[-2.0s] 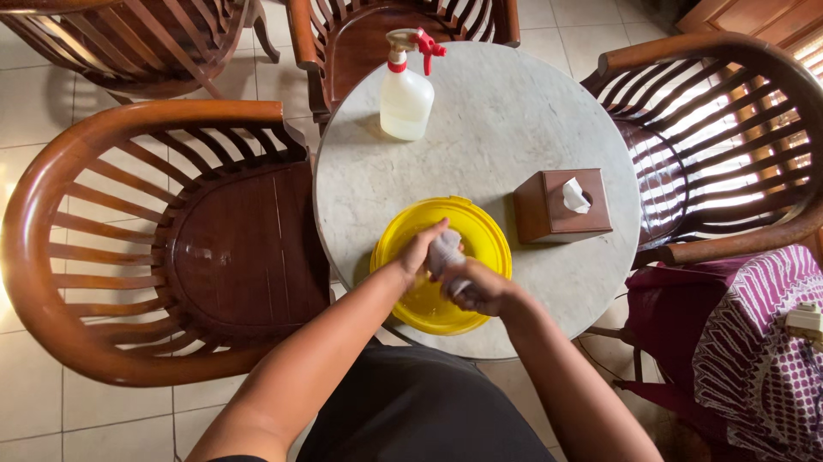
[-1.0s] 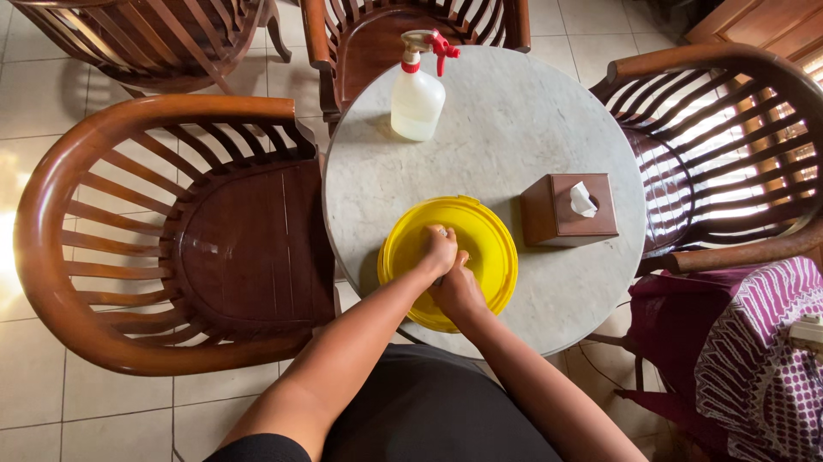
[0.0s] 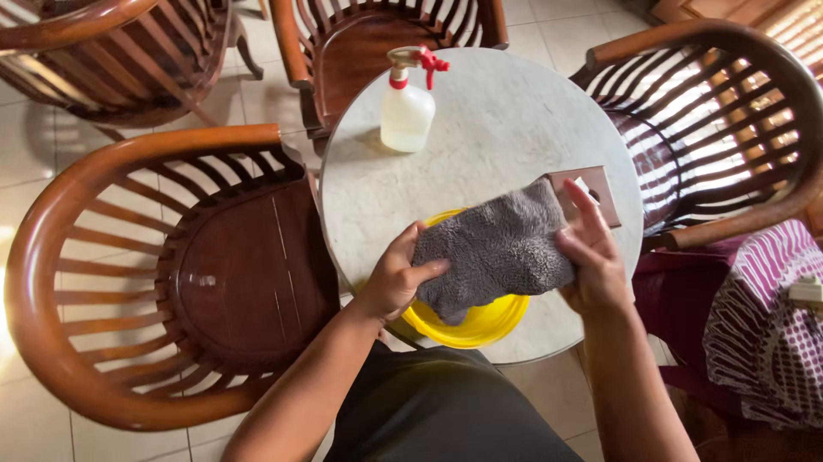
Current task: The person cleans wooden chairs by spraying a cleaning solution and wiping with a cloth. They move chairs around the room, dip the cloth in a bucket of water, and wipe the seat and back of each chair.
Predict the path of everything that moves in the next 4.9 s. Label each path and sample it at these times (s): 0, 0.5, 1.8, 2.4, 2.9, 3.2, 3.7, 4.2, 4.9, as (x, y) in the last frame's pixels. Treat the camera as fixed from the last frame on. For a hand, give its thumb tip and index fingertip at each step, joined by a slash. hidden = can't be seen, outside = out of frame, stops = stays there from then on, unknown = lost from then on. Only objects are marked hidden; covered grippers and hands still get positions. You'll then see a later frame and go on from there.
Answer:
gray cleaning cloth: (495, 250) (491, 269) (397, 325) outside outside outside outside outside outside
white spray bottle with red nozzle: (408, 107) (408, 107) (225, 448) outside outside outside outside outside outside
left hand: (447, 262)/(448, 234) (419, 202)/(399, 170) (228, 423)/(190, 380) outside outside outside outside outside outside
right hand: (555, 233)/(557, 182) (506, 278)/(499, 257) (438, 291)/(385, 299) (114, 441)/(100, 454) outside outside outside outside outside

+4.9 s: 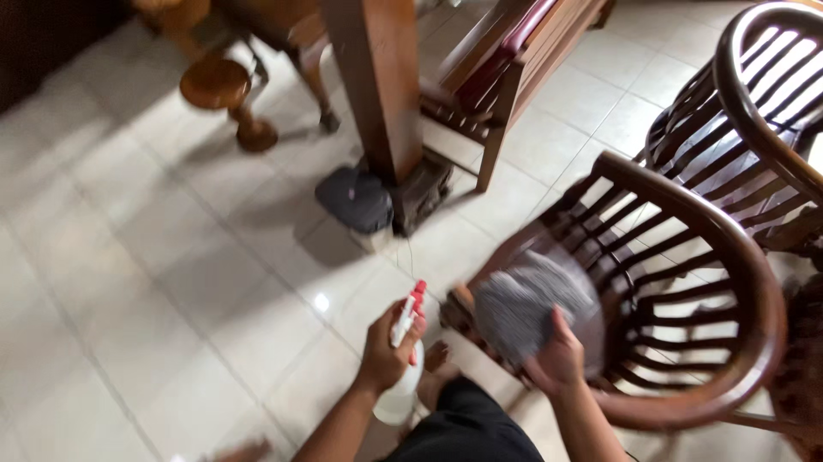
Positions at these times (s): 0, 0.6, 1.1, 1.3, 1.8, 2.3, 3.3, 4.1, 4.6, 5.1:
gray cleaning cloth: (531, 304) (555, 249) (564, 364) (584, 354) (575, 332) (588, 269) (586, 266) (536, 263) (527, 241) (543, 348)
white spray bottle with red nozzle: (403, 359) (461, 193) (507, 200) (514, 204) (533, 203) (541, 202) (512, 188) (480, 211) (510, 188) (550, 209)
left hand: (421, 318)/(422, 306) (500, 190)/(499, 192) (520, 223)/(516, 222) (522, 216)/(523, 216) (544, 213)/(540, 216) (553, 212)/(550, 215) (523, 197)/(523, 200) (500, 220)/(499, 223) (521, 199)/(525, 200) (559, 223)/(559, 227)
right hand: (556, 308)/(527, 293) (578, 257)/(563, 242) (579, 369)/(579, 376) (579, 338)/(592, 356) (561, 314)/(581, 319) (574, 264)/(585, 263) (564, 252)/(577, 248) (514, 265)/(529, 256) (503, 242)/(513, 227) (539, 329)/(557, 343)

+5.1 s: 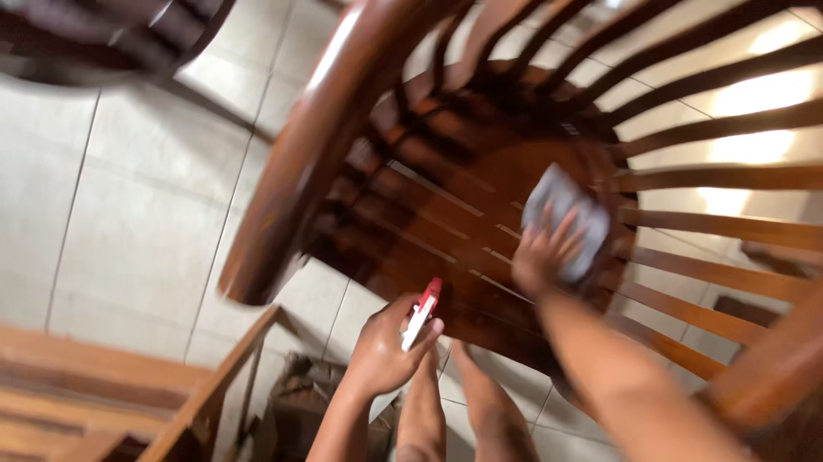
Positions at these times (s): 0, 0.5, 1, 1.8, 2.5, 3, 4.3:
gray cleaning cloth: (566, 221) (570, 251) (564, 176) (504, 192) (567, 205) (529, 333) (535, 312)
white spray bottle with red nozzle: (405, 344) (480, 273) (432, 241) (452, 264) (470, 283) (491, 274) (453, 305)
left hand: (439, 323)/(425, 301) (523, 253)/(499, 260) (477, 231)/(463, 225) (495, 261)/(485, 250) (507, 270)/(503, 255) (541, 258)/(517, 258) (499, 305)/(488, 293)
right hand: (528, 224)/(547, 198) (541, 220)/(560, 216) (526, 187)/(535, 166) (473, 213)/(488, 185) (524, 212)/(547, 190) (510, 302)/(538, 309) (498, 299)/(522, 289)

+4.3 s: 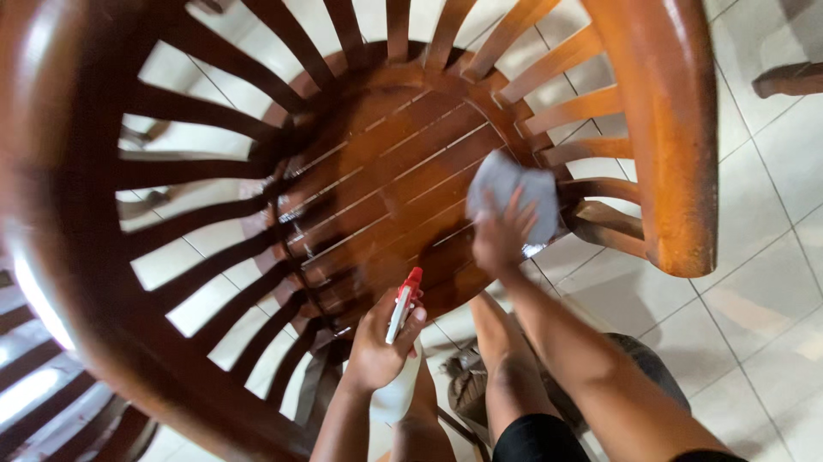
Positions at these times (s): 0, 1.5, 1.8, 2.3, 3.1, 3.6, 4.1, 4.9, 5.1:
gray cleaning cloth: (512, 200) (427, 298) (529, 223) (521, 195) (356, 128) (508, 211) (513, 184) (397, 101) (326, 209)
white spray bottle with red nozzle: (399, 346) (369, 320) (389, 288) (372, 264) (355, 256) (343, 261) (384, 293) (385, 346) (382, 346)
left hand: (424, 309)/(420, 297) (429, 298)/(413, 291) (432, 282)/(421, 266) (411, 233)/(405, 222) (374, 222)/(370, 212) (357, 213)/(353, 208) (395, 255)/(381, 247) (369, 309)/(365, 297) (368, 312)/(364, 301)
right hand: (478, 225)/(484, 198) (389, 307)/(414, 287) (491, 211)/(513, 200) (483, 214)/(490, 186) (341, 165)/(318, 142) (476, 220)/(483, 189) (477, 195)/(487, 165) (371, 140)/(348, 121) (348, 244)/(327, 233)

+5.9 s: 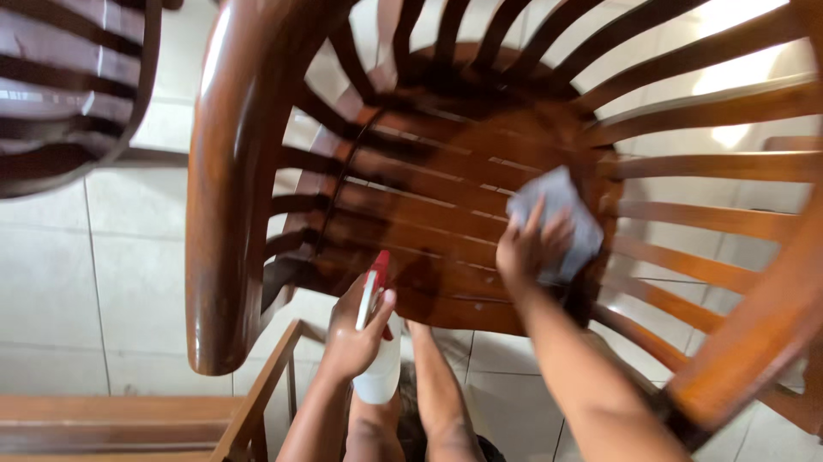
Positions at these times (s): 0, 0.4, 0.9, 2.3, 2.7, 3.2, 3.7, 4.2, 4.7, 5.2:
gray cleaning cloth: (557, 223) (411, 179) (515, 145) (473, 148) (517, 251) (429, 204) (442, 205) (513, 256) (392, 207) (448, 145)
white spray bottle with red nozzle: (377, 332) (386, 321) (393, 290) (410, 292) (416, 353) (410, 367) (408, 345) (437, 362) (421, 345) (382, 395)
left hand: (394, 293)/(393, 280) (403, 283)/(400, 272) (416, 263)/(414, 249) (441, 246)/(433, 244) (431, 298)/(425, 298) (419, 331)/(413, 315) (424, 307)/(415, 296) (450, 310)/(445, 306) (435, 310)/(424, 294) (385, 349)/(383, 341)
right hand: (513, 217)/(540, 195) (398, 221)/(380, 191) (475, 129)/(509, 124) (440, 178)/(461, 141) (491, 257)/(512, 226) (424, 216)/(419, 180) (436, 224)/(429, 173) (490, 257)/(524, 223) (388, 217)/(394, 181) (418, 156)/(439, 109)

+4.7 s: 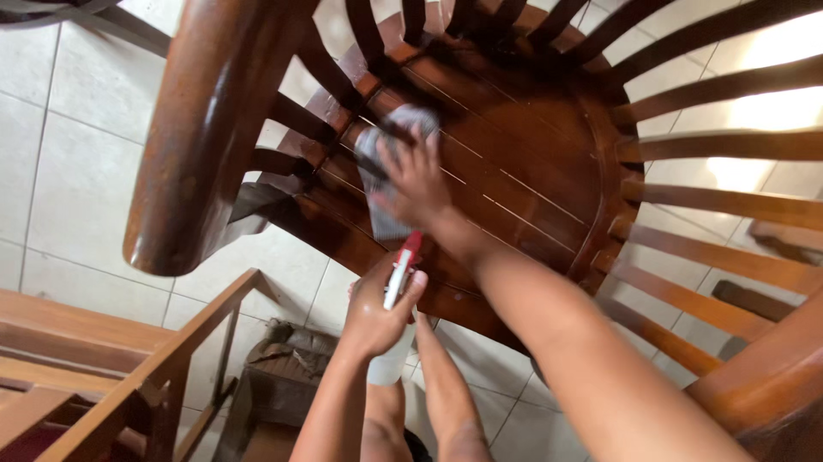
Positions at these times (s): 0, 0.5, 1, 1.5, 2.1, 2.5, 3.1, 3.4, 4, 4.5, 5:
gray cleaning cloth: (396, 167) (474, 116) (347, 200) (541, 228) (432, 193) (565, 159) (525, 255) (540, 130) (565, 176) (327, 196) (459, 340)
white spray bottle with red nozzle: (395, 312) (337, 356) (342, 343) (391, 330) (460, 298) (457, 276) (480, 247) (447, 278) (385, 287) (329, 329) (313, 428)
left hand: (423, 276)/(412, 259) (354, 307)/(353, 299) (357, 299)/(356, 283) (426, 292)/(418, 276) (505, 269)/(491, 256) (499, 243)/(484, 237) (549, 214)/(526, 210) (500, 254)/(485, 243) (427, 253)/(418, 240) (353, 281)/(352, 259) (347, 362)/(347, 329)
right hand: (389, 176)/(406, 139) (440, 119)/(477, 74) (347, 222)/(331, 170) (522, 214)/(571, 205) (400, 225)/(417, 179) (539, 150)/(593, 132) (510, 239)/(561, 244) (508, 133)/(541, 117) (542, 155)/(595, 150) (340, 252)/(327, 194) (446, 338)/(462, 298)

